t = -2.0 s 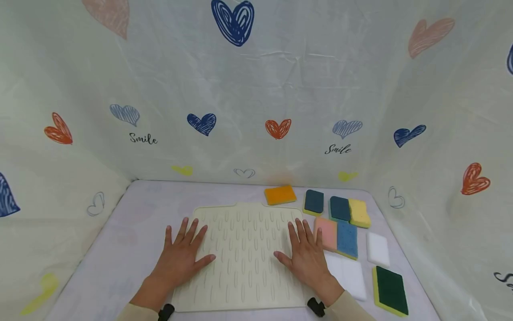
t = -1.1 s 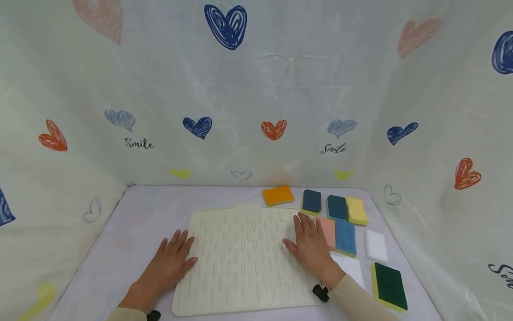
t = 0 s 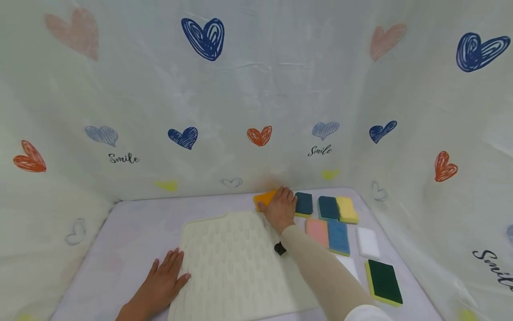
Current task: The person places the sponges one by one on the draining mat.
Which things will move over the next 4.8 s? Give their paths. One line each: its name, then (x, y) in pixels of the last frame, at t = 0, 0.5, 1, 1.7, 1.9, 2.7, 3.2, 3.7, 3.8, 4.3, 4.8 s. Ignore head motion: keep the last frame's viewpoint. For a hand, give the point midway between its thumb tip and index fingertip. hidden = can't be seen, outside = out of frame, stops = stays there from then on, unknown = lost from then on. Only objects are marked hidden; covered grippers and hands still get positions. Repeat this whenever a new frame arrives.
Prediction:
orange sponge: (268, 198) (266, 199) (266, 198) (266, 195) (266, 196) (260, 207) (248, 215) (221, 224) (215, 227) (196, 236) (193, 238)
right hand: (268, 196) (266, 202) (267, 202) (266, 199) (265, 200) (262, 209) (250, 217) (222, 225) (215, 228) (196, 238) (192, 239)

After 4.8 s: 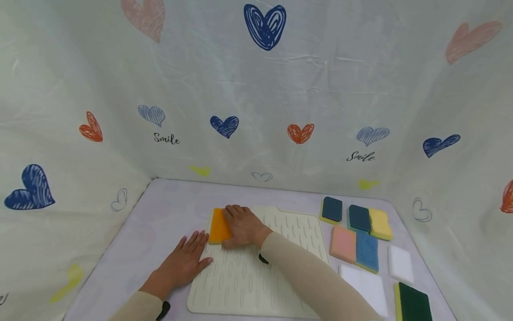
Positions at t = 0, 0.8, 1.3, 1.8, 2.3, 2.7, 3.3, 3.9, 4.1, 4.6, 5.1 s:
dark blue sponge with yellow base: (332, 210) (332, 210) (332, 210) (332, 210) (332, 210) (333, 210) (333, 210) (331, 205) (330, 205) (320, 205) (300, 206)
right hand: (220, 227) (220, 227) (228, 221) (272, 212) (328, 204) (339, 209) (338, 211) (335, 206) (333, 206) (321, 207) (301, 208)

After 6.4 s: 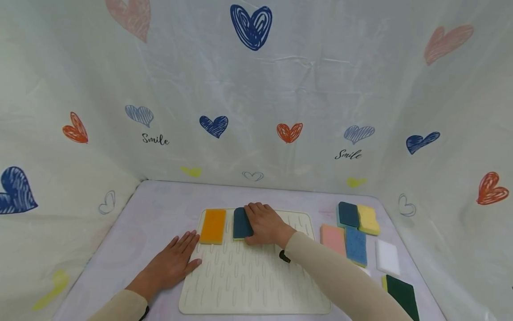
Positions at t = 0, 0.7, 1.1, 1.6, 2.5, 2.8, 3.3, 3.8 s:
right hand: (242, 225) (236, 225) (235, 225) (235, 225) (235, 226) (238, 224) (275, 213) (336, 207)

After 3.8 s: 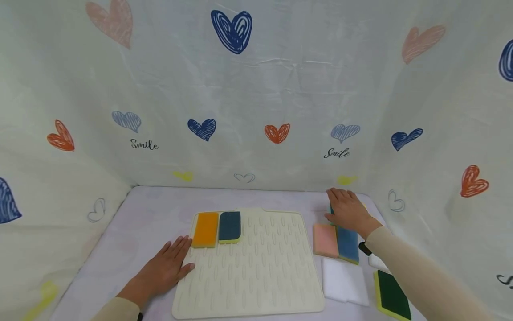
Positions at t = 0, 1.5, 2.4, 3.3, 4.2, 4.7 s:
right hand: (326, 206) (341, 211) (337, 213) (341, 209) (339, 212) (338, 214)

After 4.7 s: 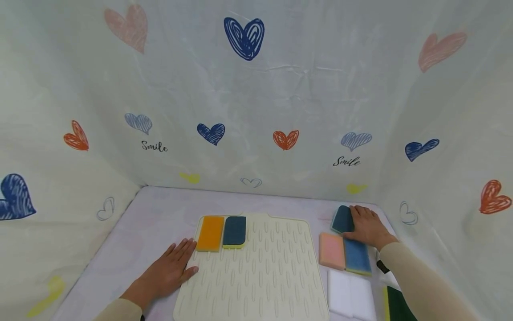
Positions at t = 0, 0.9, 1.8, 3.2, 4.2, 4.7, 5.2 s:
dark blue sponge with teal base: (344, 220) (329, 213) (291, 219) (259, 229) stops
right hand: (347, 224) (331, 216) (291, 223) (257, 231) (256, 231) (255, 232) (267, 227)

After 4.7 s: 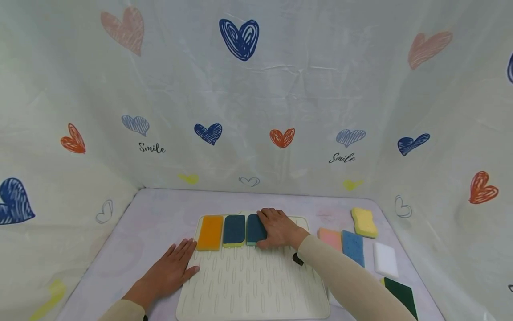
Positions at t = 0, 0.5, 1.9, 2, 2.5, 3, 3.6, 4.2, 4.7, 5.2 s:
yellow sponge: (364, 222) (364, 222) (364, 222) (364, 222) (364, 219) (363, 217) (363, 217) (365, 215) (360, 210) (337, 208)
right hand: (254, 230) (266, 224) (369, 221) (371, 222) (371, 222) (367, 222) (366, 224) (372, 220) (365, 214) (339, 212)

